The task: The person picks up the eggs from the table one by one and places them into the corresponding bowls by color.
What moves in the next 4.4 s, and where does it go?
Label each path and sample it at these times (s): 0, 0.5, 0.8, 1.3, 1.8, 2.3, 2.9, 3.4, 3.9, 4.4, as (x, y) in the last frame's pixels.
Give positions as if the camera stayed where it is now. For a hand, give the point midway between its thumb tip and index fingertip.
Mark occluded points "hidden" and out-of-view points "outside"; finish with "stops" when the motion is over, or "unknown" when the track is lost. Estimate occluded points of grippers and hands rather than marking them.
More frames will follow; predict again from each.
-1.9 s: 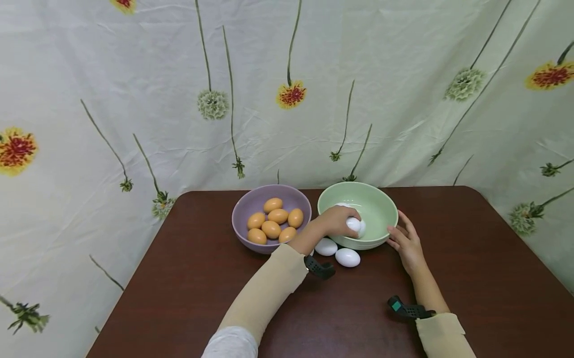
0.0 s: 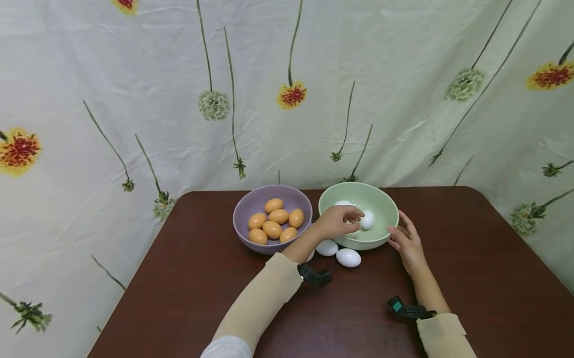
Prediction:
white egg: (310, 255) (310, 255) (310, 255) (310, 255) (310, 255) (310, 255) (309, 254) (307, 262) (308, 253) (316, 243)
left hand: (350, 222) (338, 224) (333, 232) (318, 251) (291, 259) (294, 259) (304, 254) (302, 259) (304, 254) (310, 244)

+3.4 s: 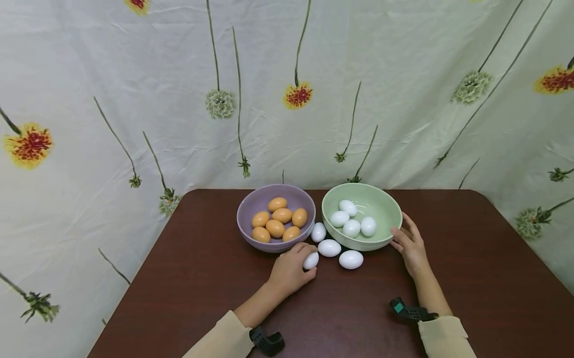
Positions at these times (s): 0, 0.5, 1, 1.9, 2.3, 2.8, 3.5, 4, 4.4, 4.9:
white egg: (310, 261) (311, 252) (319, 242) (345, 225) (357, 223) (369, 230) (369, 233) (367, 234) stops
left hand: (305, 258) (307, 253) (313, 243) (340, 225) (351, 223) (363, 230) (361, 234) (358, 236) (359, 235) (360, 229)

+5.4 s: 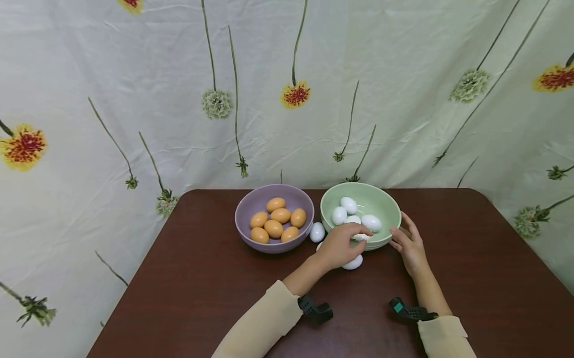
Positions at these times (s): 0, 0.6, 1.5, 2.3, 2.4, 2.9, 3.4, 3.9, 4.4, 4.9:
white egg: (352, 261) (352, 261) (352, 264) (352, 268) (351, 267) (352, 268) (348, 252) (352, 242) (359, 233) (358, 224)
left hand: (357, 238) (343, 248) (348, 263) (347, 269) (347, 268) (348, 268) (344, 254) (347, 244) (354, 235) (354, 226)

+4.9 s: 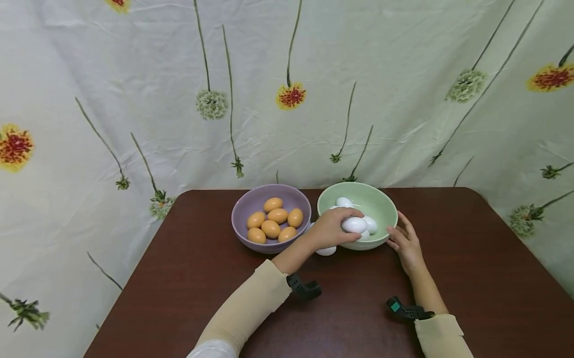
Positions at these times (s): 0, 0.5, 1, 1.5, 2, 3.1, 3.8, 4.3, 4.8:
left hand: (350, 227) (347, 223) (347, 226) (347, 231) (345, 234) (332, 227) (316, 247) (316, 251) (319, 256)

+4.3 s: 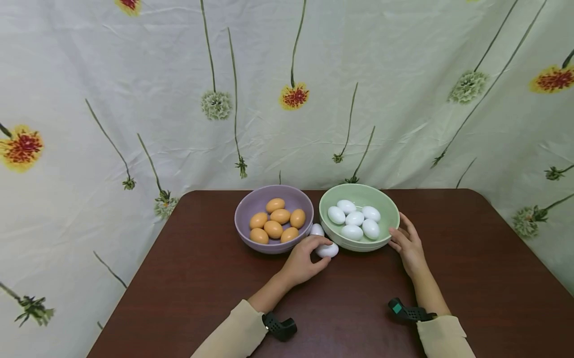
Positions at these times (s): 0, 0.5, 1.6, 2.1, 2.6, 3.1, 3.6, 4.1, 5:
white egg: (327, 250) (333, 255) (338, 260) (339, 253) (343, 247) (348, 233) (349, 222) stops
left hand: (319, 251) (322, 256) (331, 260) (333, 253) (337, 248) (341, 235) (343, 224) (343, 223) (339, 221)

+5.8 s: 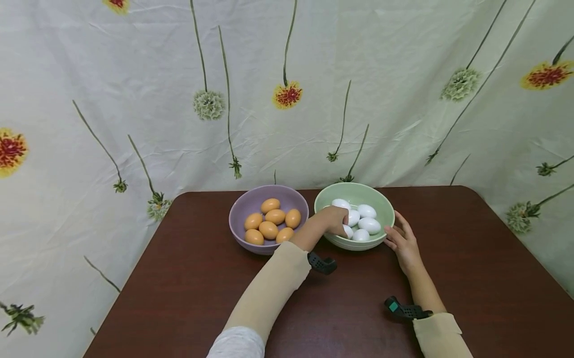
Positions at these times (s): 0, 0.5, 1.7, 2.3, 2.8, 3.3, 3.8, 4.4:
white egg: (312, 232) (312, 232) (312, 232) (312, 232) (313, 236) (313, 237) (318, 249) (318, 245)
left hand: (334, 231) (337, 223) (313, 233) (311, 239) (310, 243) (308, 240) (311, 247) (316, 245)

